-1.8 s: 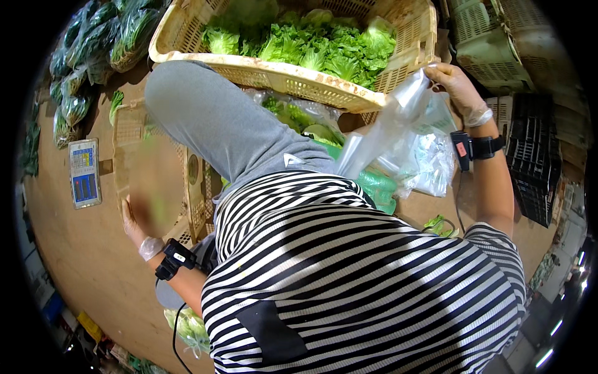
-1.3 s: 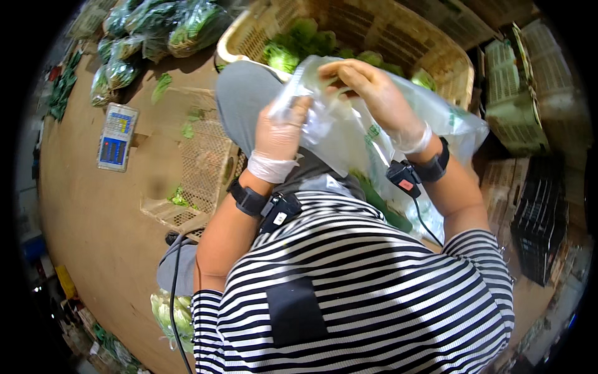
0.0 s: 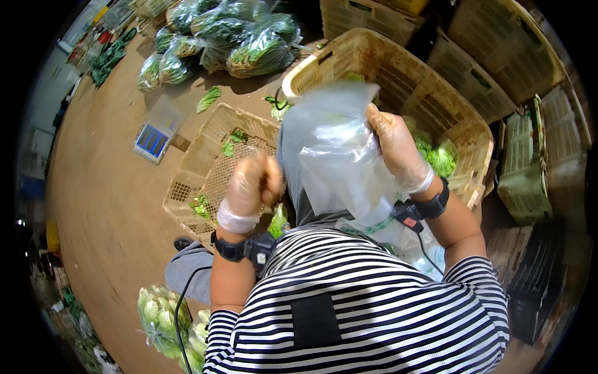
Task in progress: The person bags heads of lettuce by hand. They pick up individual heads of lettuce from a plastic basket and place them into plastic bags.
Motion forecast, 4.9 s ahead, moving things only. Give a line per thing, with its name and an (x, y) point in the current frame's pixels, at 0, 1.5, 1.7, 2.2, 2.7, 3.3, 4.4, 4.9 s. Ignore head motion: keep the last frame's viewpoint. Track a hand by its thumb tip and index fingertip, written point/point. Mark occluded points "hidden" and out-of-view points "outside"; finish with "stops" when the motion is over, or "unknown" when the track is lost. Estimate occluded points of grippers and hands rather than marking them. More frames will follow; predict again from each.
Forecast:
clear plastic bag: (344, 154) (167, 225) (164, 214) (169, 185) (158, 160) (187, 171) (190, 162) (208, 145)
left hand: (257, 154)/(275, 180) (82, 242)/(86, 228) (96, 199)/(103, 188) (134, 164)/(147, 160) (135, 142)/(137, 138) (174, 166)/(178, 163) (157, 162)/(161, 157) (176, 203)/(171, 217)
right hand: (363, 109)/(360, 136) (404, 238)/(404, 236) (398, 241)/(398, 240) (161, 154)/(166, 150) (148, 120)/(153, 114) (182, 150)/(190, 151) (181, 129)/(183, 132) (249, 26)/(252, 32)

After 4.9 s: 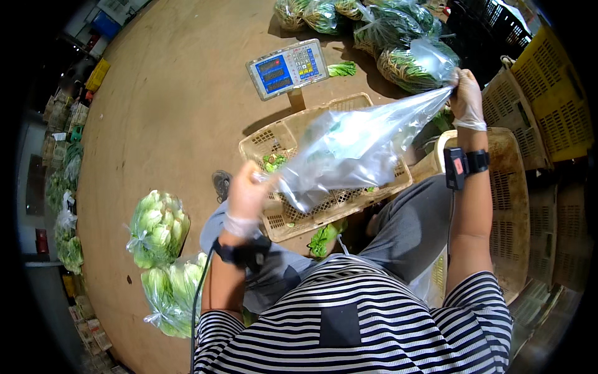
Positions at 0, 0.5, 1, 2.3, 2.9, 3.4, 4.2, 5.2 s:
clear plastic bag: (355, 148) (333, 129) (346, 123) hidden (348, 174) (325, 157) (329, 170) (317, 180)
left hand: (275, 172)/(259, 182) (186, 165)/(196, 163) (300, 113)/(290, 97) (193, 160)/(194, 137) (231, 197)/(237, 191) (226, 154)/(228, 159) (246, 203)/(249, 201) (294, 189)/(278, 181)
right hand: (456, 65)/(456, 73) (472, 135)/(473, 128) (384, 76)/(375, 57) (466, 86)/(461, 84) (430, 114)/(424, 112) (383, 80)/(383, 77) (398, 146)/(399, 137) (345, 157)/(344, 143)

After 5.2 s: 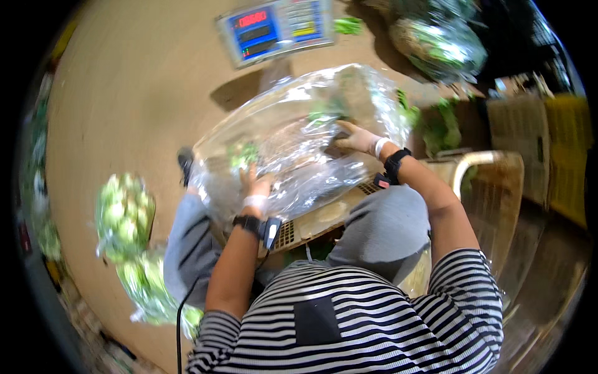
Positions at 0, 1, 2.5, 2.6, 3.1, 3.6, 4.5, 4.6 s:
clear plastic bag: (294, 145) (314, 135) stops
slender lettuce head: hidden (444, 170) (461, 152) (446, 155) (292, 129) (305, 120) stops
large leafy lettuce head: hidden (456, 183) (456, 183) (456, 183) (456, 183) (456, 183) (483, 205) (489, 209)
left hand: (271, 176)/(253, 163) (335, 238)/(336, 201) (425, 171)/(407, 89) (412, 154)/(398, 96) (251, 132)/(257, 129) (276, 147)/(265, 143) (318, 155)/(311, 141) (323, 154)/(317, 139)
right hand: (337, 145)/(336, 124) (427, 185)/(422, 167) (488, 194)/(495, 156) (481, 192)/(488, 150) (500, 180)/(496, 166) (456, 181)/(459, 178) (486, 210)/(488, 214) (491, 216)/(493, 219)

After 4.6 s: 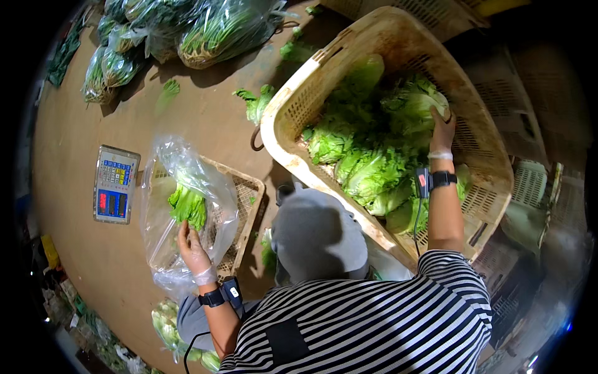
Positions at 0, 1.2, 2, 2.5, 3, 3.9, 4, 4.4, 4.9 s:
large leafy lettuce head: (415, 107) (140, 260) (134, 265) (144, 318) (194, 357) outside outside outside outside
torn lettuce leaves: hidden hidden (118, 259) (101, 291) outside hidden hidden hidden hidden
small lettuce leaf: hidden hidden hidden hidden hidden outside outside (157, 373) hidden
left hand: (193, 230)/(186, 221) (177, 314)/(164, 264) (163, 302)/(157, 277) (170, 354)/(150, 330) outside/(187, 362) outside outside outside outside
right hand: (433, 106)/(445, 104) (215, 302)/(183, 298) (171, 287)/(164, 251) (142, 312)/(131, 295) outside outside/(176, 369) outside outside/(169, 371) outside

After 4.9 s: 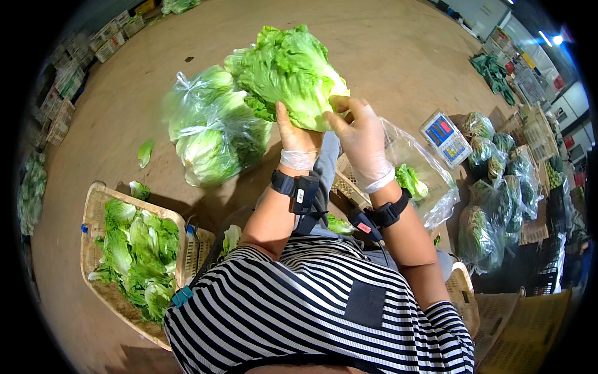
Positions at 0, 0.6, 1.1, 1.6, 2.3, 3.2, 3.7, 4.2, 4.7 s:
large leafy lettuce head: (294, 77) (307, 81) (346, 85) (376, 100) (395, 103) (396, 124) (405, 128) (397, 127) (389, 123)
broad lettuce leaf: hidden hidden hidden hidden hidden hidden hidden (455, 141) (477, 152)
left hand: (277, 103)/(304, 83) (308, 101)/(320, 87) (316, 113)/(333, 93) (346, 109)/(349, 107) (350, 112)/(350, 109) (372, 144)/(373, 139) (373, 133)/(390, 135) (376, 130)/(389, 129) (366, 118)/(385, 120)
right hand: (329, 117)/(338, 105) (314, 166)/(314, 158) (379, 120)/(374, 103) (408, 134)/(390, 119) (407, 138)/(410, 129) (409, 156)/(420, 149) (432, 159)/(435, 156) (441, 166)/(443, 166) (463, 170)/(461, 166)

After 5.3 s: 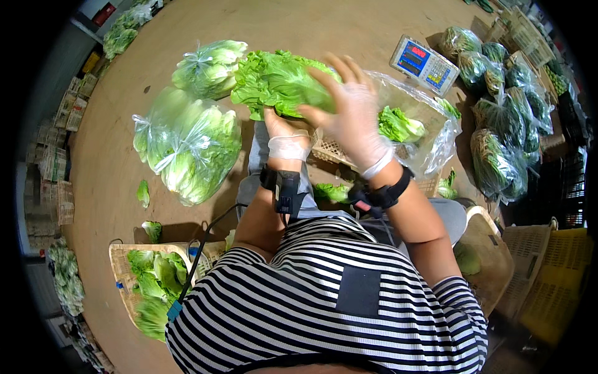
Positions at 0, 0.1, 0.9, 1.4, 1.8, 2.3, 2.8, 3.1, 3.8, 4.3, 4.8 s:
clear plastic bag: (411, 126) (411, 126) (411, 126) (411, 126) (411, 126) (411, 126) (402, 105) (394, 119) (360, 111) stops
large leafy lettuce head: (285, 84) (292, 80) (315, 84) (369, 86) (387, 134) (390, 147) (382, 147) (402, 143) (402, 143) (402, 143) hidden
long pale green lettuce head: (466, 260) (466, 260) (466, 260) (466, 260) (466, 260) (466, 260) (466, 260) (466, 260) (455, 264) (486, 253) (428, 133)
left hand: (262, 92)/(290, 73) (263, 88)/(295, 70) (271, 91)/(301, 71) (295, 85)/(325, 73) (377, 117)/(363, 112) (376, 150)/(361, 145) (357, 156)/(359, 156) (361, 151)/(365, 144) (361, 141)/(374, 131) (454, 161)/(457, 158) (426, 144)/(424, 119)
right hand: (303, 115)/(305, 77) (331, 102)/(332, 78) (334, 123)/(328, 99) (423, 107)/(415, 103) (422, 137)/(414, 144) (394, 162)/(400, 135) (396, 151)/(397, 140) (411, 139)/(416, 132) (456, 276)/(459, 266) (501, 284)/(503, 256) (436, 170)/(446, 142)

